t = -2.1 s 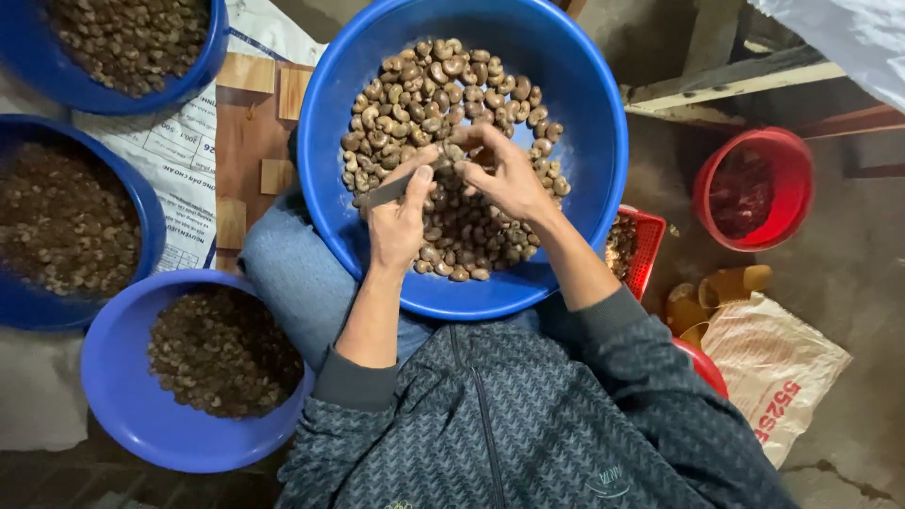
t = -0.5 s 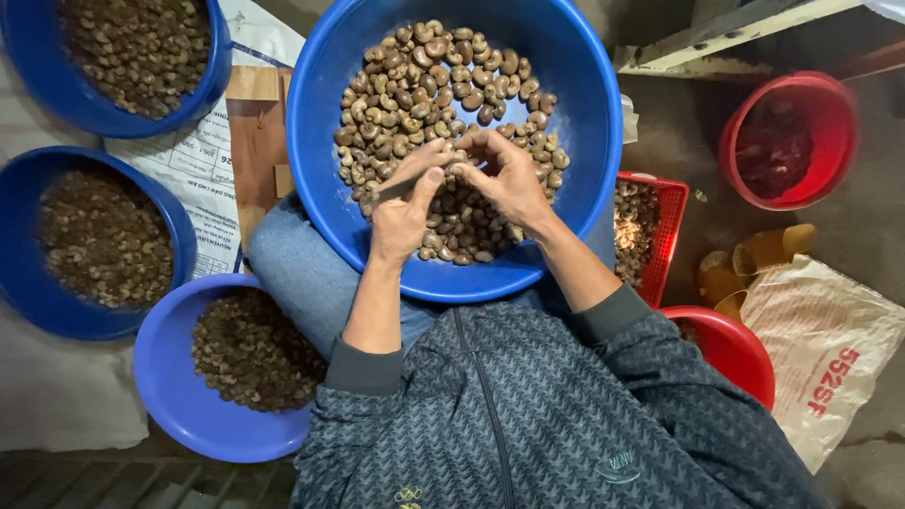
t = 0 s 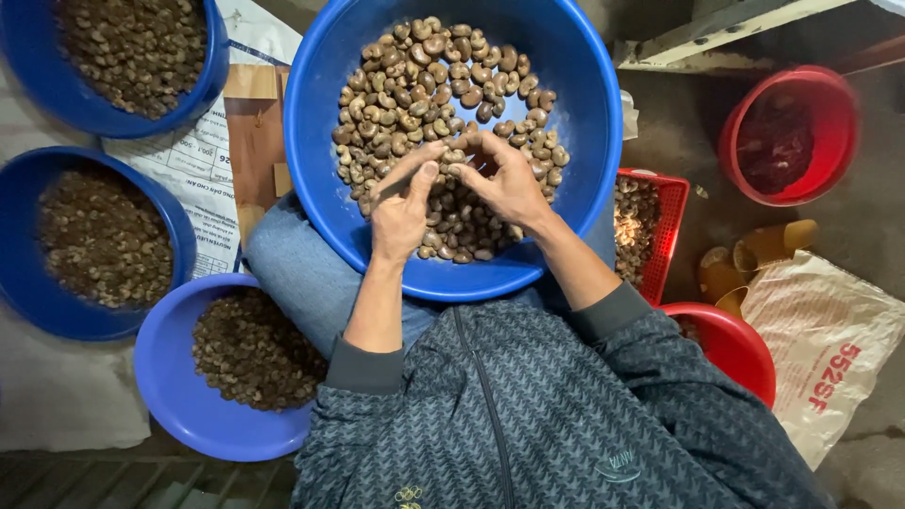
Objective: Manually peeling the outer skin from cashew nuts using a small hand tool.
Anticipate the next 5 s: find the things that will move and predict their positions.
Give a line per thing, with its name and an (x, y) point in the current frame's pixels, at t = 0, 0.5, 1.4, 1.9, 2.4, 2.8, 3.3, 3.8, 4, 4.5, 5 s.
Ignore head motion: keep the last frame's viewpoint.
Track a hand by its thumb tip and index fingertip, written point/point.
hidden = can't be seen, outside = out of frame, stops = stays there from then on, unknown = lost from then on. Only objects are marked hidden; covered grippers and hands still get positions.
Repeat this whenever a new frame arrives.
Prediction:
cashew nut: (452, 158) (456, 156) (658, 145) hidden hidden hidden hidden hidden hidden hidden hidden
cashew nut: hidden hidden hidden hidden hidden (540, 108) (462, 149) (457, 150) (457, 153) (456, 160) (454, 164)
left hand: (437, 165)/(445, 155) (446, 168)/(452, 158) (429, 158)/(434, 146) (421, 158)/(421, 143) (422, 161)/(422, 144) (421, 163)/(427, 154) (447, 167)/(456, 157) (448, 168)/(453, 157) stops
right hand: (456, 169)/(456, 145) (457, 164)/(453, 132) (649, 153)/(657, 128) (667, 175)/(676, 157) (515, 118)/(516, 88) (530, 138)/(527, 129) (467, 149)/(464, 130) (464, 165)/(461, 130) (463, 166)/(460, 132) (465, 171)/(455, 139) (458, 177)/(453, 140)

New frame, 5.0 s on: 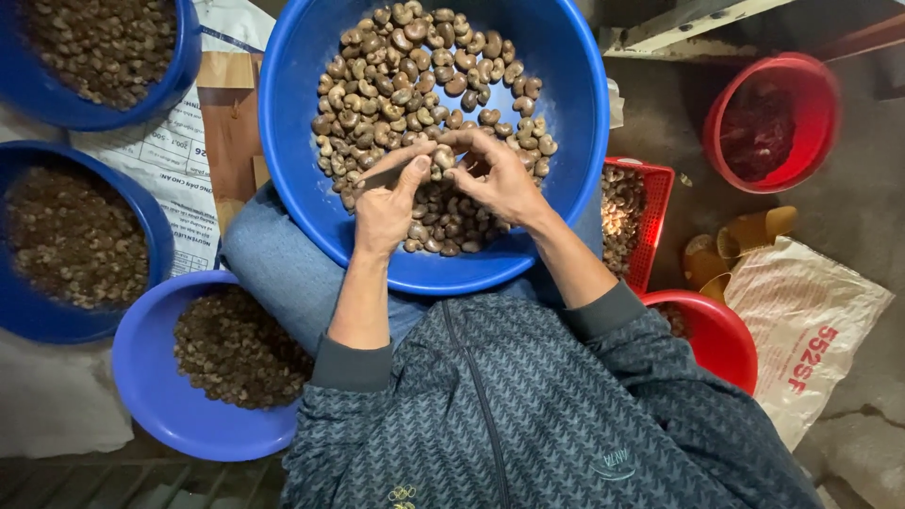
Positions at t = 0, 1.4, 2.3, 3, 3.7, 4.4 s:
cashew nut: (444, 158) (453, 156) (650, 191) hidden hidden hidden
cashew nut: hidden hidden hidden hidden (516, 112) (444, 144)
left hand: (433, 162)/(438, 153) (443, 167)/(447, 154) (418, 154)/(420, 145) (418, 163)/(420, 154) (415, 162)/(424, 154) (418, 157)/(428, 143)
right hand: (448, 171)/(443, 133) (458, 168)/(448, 135) (636, 195)/(654, 176) (528, 127)/(518, 107) (527, 152)/(517, 117) (445, 156)/(447, 125)

